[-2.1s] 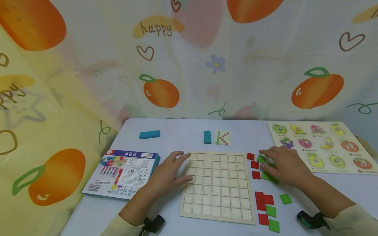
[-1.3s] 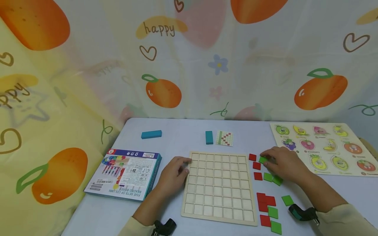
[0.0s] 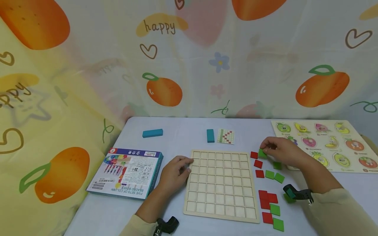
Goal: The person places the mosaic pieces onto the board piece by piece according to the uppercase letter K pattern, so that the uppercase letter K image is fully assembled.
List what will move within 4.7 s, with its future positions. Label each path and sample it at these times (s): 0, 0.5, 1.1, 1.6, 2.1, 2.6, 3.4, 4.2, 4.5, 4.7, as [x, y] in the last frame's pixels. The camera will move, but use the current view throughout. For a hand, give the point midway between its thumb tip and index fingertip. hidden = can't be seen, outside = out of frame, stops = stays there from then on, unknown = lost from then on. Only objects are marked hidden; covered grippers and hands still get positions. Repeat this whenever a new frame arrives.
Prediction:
green square tile: [262, 154] [248, 151] [232, 150] [218, 151] [206, 153] stops
right hand: [257, 150] [243, 147] [228, 146] [214, 147] [202, 149] [200, 150] [200, 154] [204, 152] [212, 152] [219, 153]

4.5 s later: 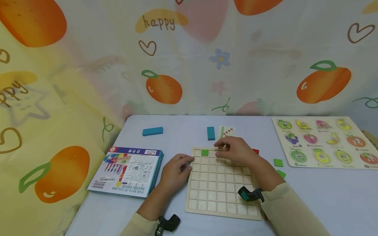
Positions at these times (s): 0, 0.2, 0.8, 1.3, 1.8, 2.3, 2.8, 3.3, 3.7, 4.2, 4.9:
green square tile: [278, 163] [278, 163] [278, 163] [278, 163] [278, 162] [279, 162] [280, 163] [278, 162] [269, 157] [250, 153] [226, 154]
right hand: [212, 150] [220, 150] [247, 150] [267, 155] [272, 160] [272, 162] [272, 163] [271, 160] [262, 154] [244, 148] [221, 150]

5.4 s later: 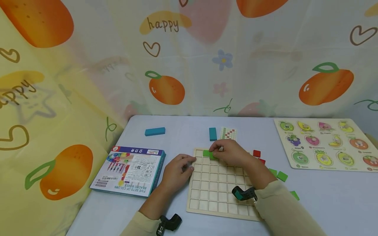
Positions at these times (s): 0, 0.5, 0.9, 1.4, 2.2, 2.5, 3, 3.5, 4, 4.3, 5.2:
green square tile: [213, 156] [206, 157] stops
right hand: [208, 152] [201, 154] [201, 159] [201, 160] [216, 161] [225, 162] [242, 167] [262, 168] [265, 171] [266, 172] [264, 168]

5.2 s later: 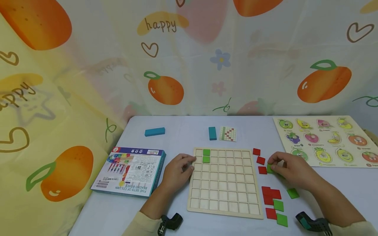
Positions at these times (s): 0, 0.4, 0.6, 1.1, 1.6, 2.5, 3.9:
green square tile: [270, 168] [261, 164] [254, 163] [237, 161] [221, 162] [206, 165] [206, 167]
right hand: [264, 166] [255, 161] [249, 159] [231, 157] [217, 158] [201, 162] [214, 161]

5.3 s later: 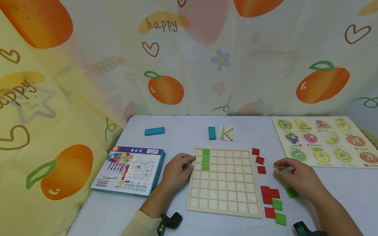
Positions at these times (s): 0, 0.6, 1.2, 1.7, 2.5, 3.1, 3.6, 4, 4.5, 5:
green square tile: hidden [281, 173] [280, 175] [274, 170] [244, 166] [222, 168] [208, 172] [206, 174] stops
right hand: [269, 167] [275, 172] [275, 171] [268, 166] [239, 162] [218, 163] [204, 168] [201, 169] [200, 172] [200, 173]

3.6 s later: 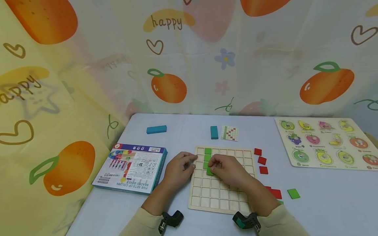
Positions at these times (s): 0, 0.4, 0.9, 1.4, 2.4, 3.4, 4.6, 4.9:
right hand: [206, 167] [203, 169] [202, 171] [202, 172] [234, 177] [286, 185] [295, 192] [291, 189]

